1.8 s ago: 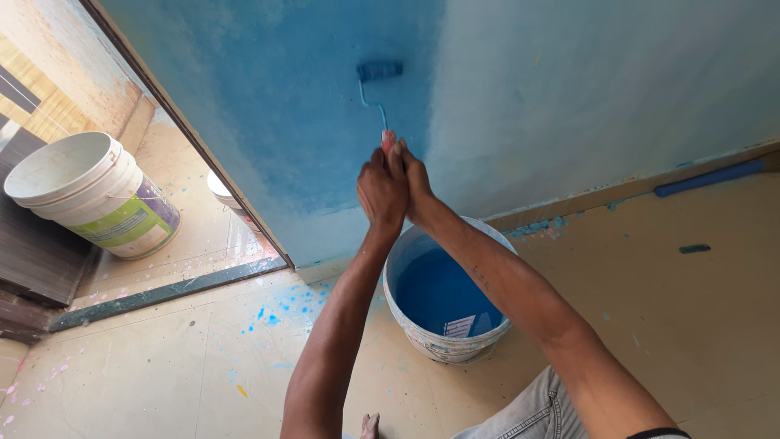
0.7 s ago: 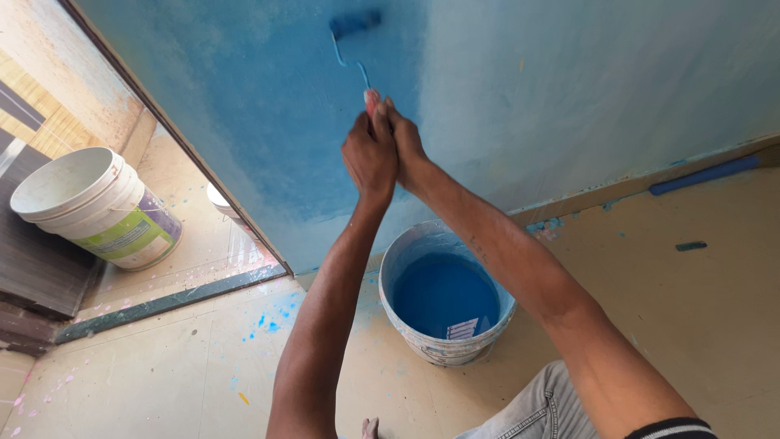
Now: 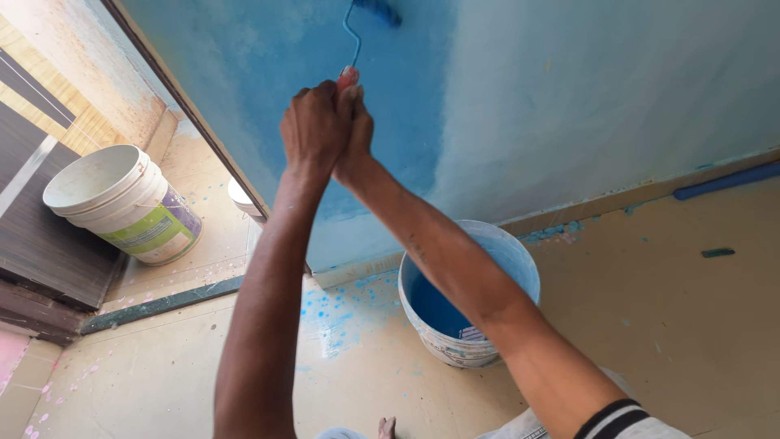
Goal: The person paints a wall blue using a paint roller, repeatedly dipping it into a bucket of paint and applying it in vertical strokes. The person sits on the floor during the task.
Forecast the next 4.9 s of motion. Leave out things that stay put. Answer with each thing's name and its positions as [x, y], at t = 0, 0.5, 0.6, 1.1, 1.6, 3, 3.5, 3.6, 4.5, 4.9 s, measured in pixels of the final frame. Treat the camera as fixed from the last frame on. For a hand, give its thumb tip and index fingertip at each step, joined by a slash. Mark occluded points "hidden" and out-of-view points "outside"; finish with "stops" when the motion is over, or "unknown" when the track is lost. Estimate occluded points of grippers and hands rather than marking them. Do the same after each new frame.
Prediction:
small blue paint roller with red handle: [358, 40] [323, 97] [336, 65] [345, 45] [349, 57] [358, 35] [373, 34] [343, 38] [291, 51] [406, 31]
left hand: [351, 85]/[337, 98] [322, 139]/[319, 163] [340, 113]/[336, 135] [354, 95]/[355, 118] [365, 91]/[372, 118] [387, 39]/[423, 41] [399, 39]/[437, 34] [373, 44]/[413, 40] [320, 54]/[361, 47] [433, 32]/[477, 31]
right hand: [359, 85]/[330, 92] [333, 142]/[307, 139] [353, 110]/[324, 109] [369, 95]/[339, 101] [379, 89]/[351, 97] [395, 25]/[403, 65] [393, 32]/[418, 60] [365, 35]/[395, 63] [318, 47]/[348, 73] [428, 36]/[453, 42]

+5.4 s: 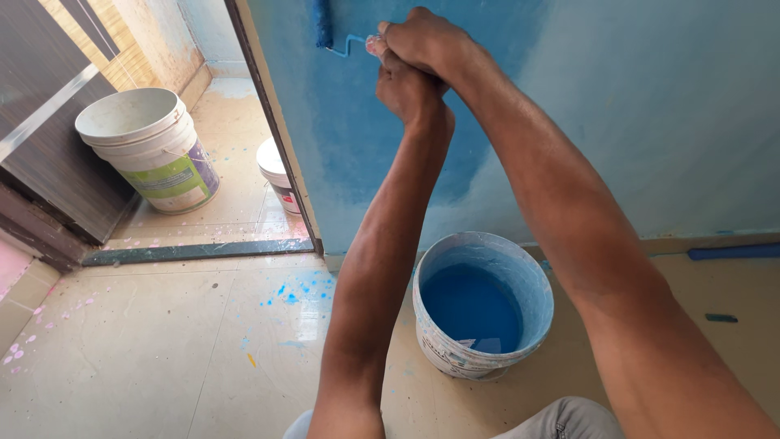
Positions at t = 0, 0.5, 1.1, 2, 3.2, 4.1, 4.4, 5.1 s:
small blue paint roller with red handle: [350, 38] [468, 47] [361, 43] [398, 46] [455, 137] [454, 140] [471, 104] [454, 168]
left hand: [379, 43]/[418, 40] [497, 55]/[536, 63] [384, 50]/[422, 48] [426, 57]/[460, 66] [463, 171]/[451, 182] [461, 176]/[450, 189] [477, 144]/[465, 162] [462, 201]/[452, 214]
right hand: [370, 38]/[396, 51] [494, 49]/[517, 79] [386, 41]/[410, 75] [427, 50]/[439, 83] [469, 162]/[446, 159] [467, 168]/[448, 162] [480, 136]/[453, 143] [465, 187]/[439, 189]

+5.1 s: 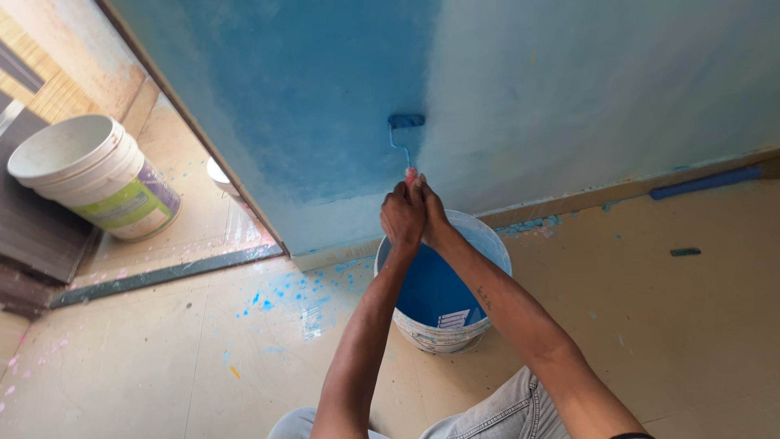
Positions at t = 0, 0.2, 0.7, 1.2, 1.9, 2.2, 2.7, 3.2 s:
small blue paint roller with red handle: [405, 148] [407, 180] [399, 193] [361, 197] [354, 200] [417, 188] [371, 193] [346, 191]
left hand: [417, 180]/[412, 193] [416, 200]/[413, 213] [406, 205]/[424, 209] [382, 205]/[399, 203] [406, 212]/[398, 223] [456, 208]/[446, 219] [417, 205]/[411, 219] [406, 201]/[403, 218]
right hand: [418, 164]/[394, 171] [420, 192]/[397, 189] [409, 203]/[410, 222] [374, 208]/[385, 229] [368, 211]/[382, 231] [428, 199]/[437, 225] [383, 203]/[394, 225] [360, 205]/[374, 224]

